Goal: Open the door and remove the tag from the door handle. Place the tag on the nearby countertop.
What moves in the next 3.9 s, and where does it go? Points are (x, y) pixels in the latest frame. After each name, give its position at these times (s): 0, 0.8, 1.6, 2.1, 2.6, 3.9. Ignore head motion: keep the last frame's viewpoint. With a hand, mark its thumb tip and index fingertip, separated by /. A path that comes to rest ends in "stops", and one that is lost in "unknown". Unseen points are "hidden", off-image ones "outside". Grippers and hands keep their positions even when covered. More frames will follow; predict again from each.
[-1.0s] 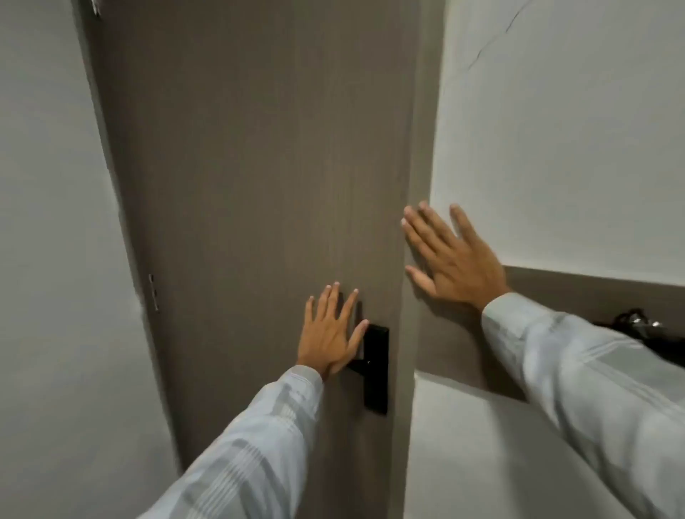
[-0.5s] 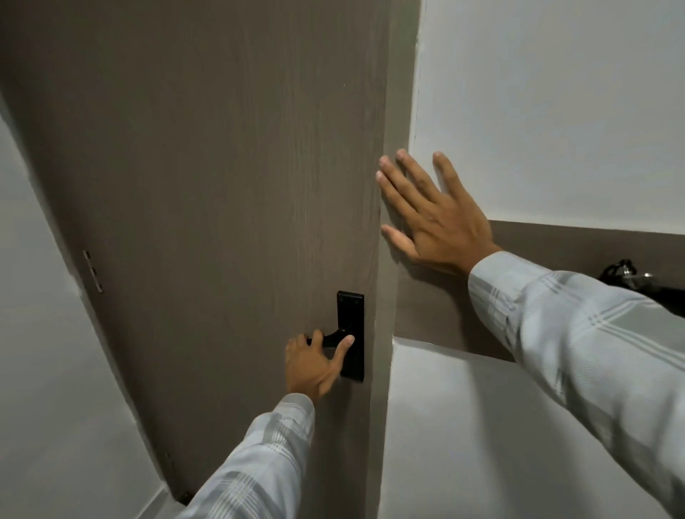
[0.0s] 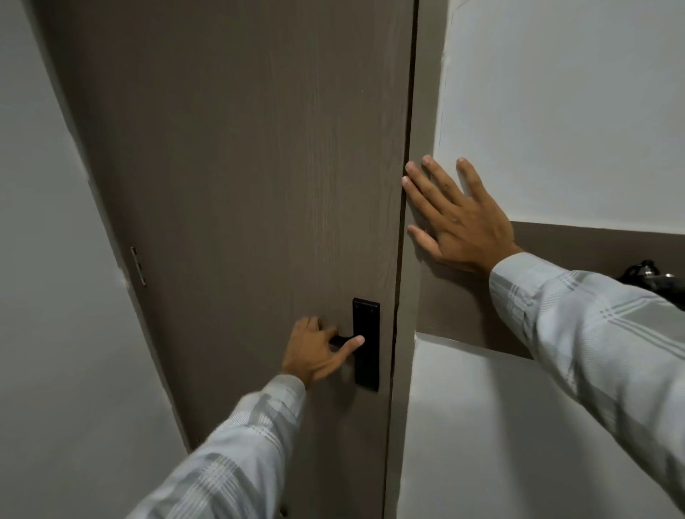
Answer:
brown wooden door: (268, 235) (241, 247) (182, 327) (150, 337) stops
white do-not-disturb tag: hidden hidden (248, 443) (331, 486) outside outside
left hand: (359, 339)/(336, 343) (295, 384)/(276, 402) (261, 459)/(187, 397) outside/(320, 457) outside outside
right hand: (410, 224)/(409, 170) (398, 276)/(393, 244) (269, 460)/(265, 451) (335, 464)/(338, 473) outside outside

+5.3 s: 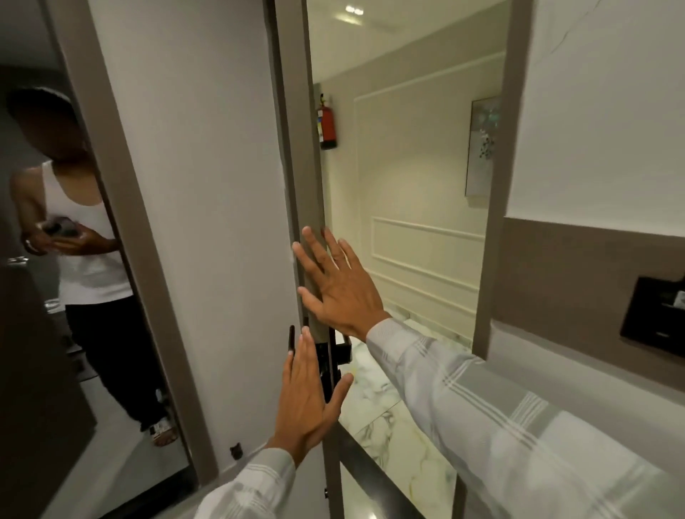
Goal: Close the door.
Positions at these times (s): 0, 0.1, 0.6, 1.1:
brown wooden door: (312, 251) (317, 256) (370, 253) (388, 235)
left hand: (347, 372)/(310, 330) (359, 373)/(318, 328) (410, 360)/(395, 318) (434, 334)/(424, 303)
right hand: (303, 289)/(300, 244) (313, 287)/(309, 242) (400, 266)/(401, 226) (467, 241)/(480, 211)

